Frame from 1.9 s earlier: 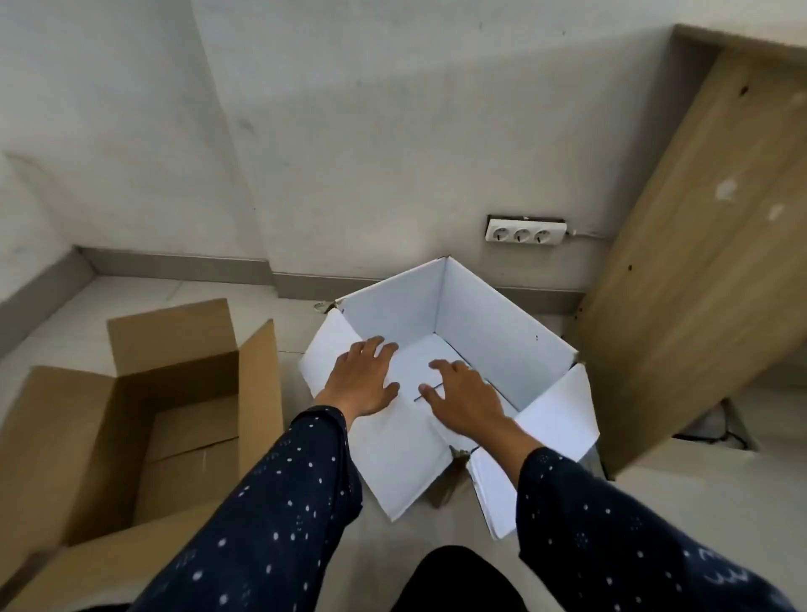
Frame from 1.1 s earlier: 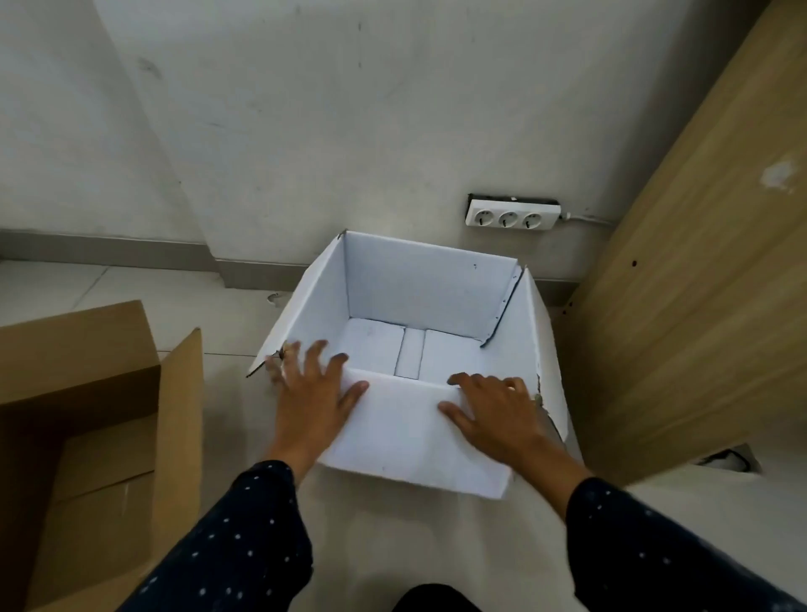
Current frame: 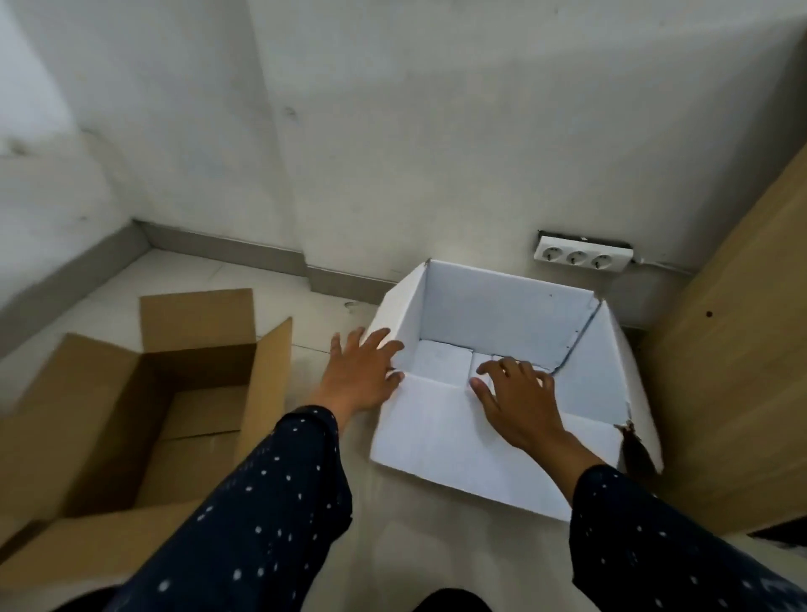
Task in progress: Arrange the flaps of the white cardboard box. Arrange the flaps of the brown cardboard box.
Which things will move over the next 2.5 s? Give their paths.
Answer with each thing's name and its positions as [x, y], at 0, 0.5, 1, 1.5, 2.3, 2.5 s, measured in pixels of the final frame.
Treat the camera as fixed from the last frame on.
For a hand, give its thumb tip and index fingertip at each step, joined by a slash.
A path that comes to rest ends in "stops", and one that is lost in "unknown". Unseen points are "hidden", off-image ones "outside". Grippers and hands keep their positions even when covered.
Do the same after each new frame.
plain brown cardboard box: [170, 429] [170, 429] [202, 406] [219, 367] [237, 333] [275, 335]
left hand: [394, 368]/[395, 339] [113, 423]/[117, 395] [119, 421]/[117, 391] [165, 408]/[166, 387] [201, 372]/[198, 362] [237, 375]/[240, 359]
right hand: [469, 379]/[472, 372] [131, 481]/[160, 454] [221, 475]/[233, 454] [173, 436]/[203, 418] [296, 333]/[313, 322] [321, 340]/[340, 324]

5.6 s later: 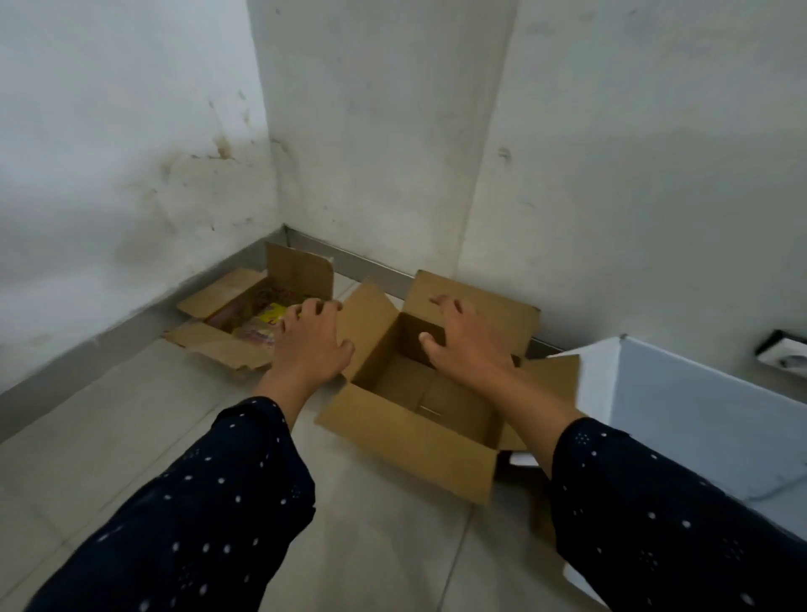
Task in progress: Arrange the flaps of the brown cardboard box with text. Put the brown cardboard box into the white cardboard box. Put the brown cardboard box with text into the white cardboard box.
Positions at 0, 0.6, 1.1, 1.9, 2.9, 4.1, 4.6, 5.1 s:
plain brown cardboard box: [435, 385] [435, 385] [432, 388] [679, 282] [712, 476] hidden hidden hidden
brown cardboard box with yellow print and text: [258, 315] [258, 315] [258, 315] [258, 315] [258, 315] [258, 315] [276, 325] [321, 333]
left hand: [356, 341]/[344, 308] [361, 360]/[349, 323] [362, 328]/[360, 329] [583, 175]/[558, 163] [615, 422]/[608, 397] [236, 342]/[233, 324] [240, 341]/[233, 325] [248, 323]/[225, 324]
right hand: [429, 335]/[441, 296] [517, 402]/[550, 371] [521, 387]/[535, 373] outside outside [315, 352]/[334, 335] [336, 349]/[360, 345] [381, 336]/[391, 324]

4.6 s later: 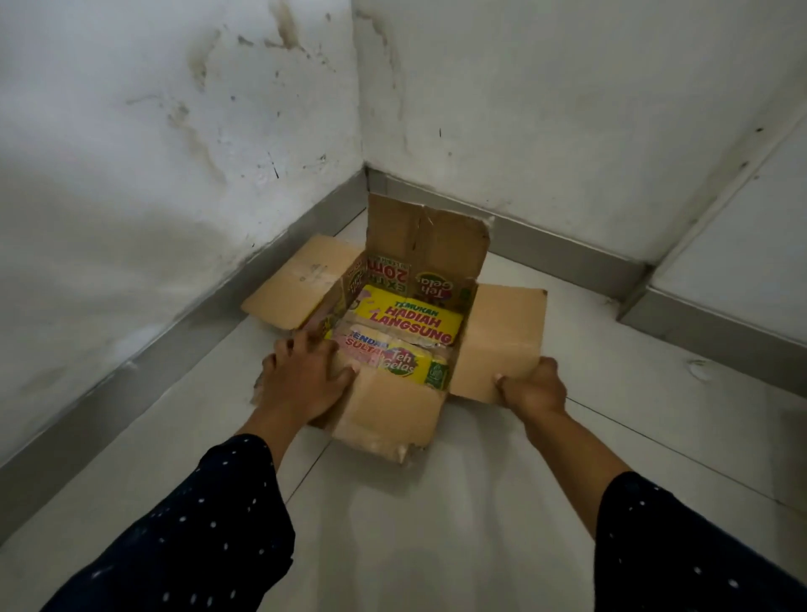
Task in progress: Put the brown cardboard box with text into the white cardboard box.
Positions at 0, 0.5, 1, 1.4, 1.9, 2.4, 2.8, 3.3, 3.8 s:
brown cardboard box with yellow print and text: [393, 331] [475, 350] [718, 360] hidden hidden outside outside outside outside
left hand: [350, 367]/[332, 337] [361, 338]/[320, 334] [602, 296]/[587, 320] unknown
right hand: [505, 379]/[537, 367] [602, 366]/[616, 343] outside unknown

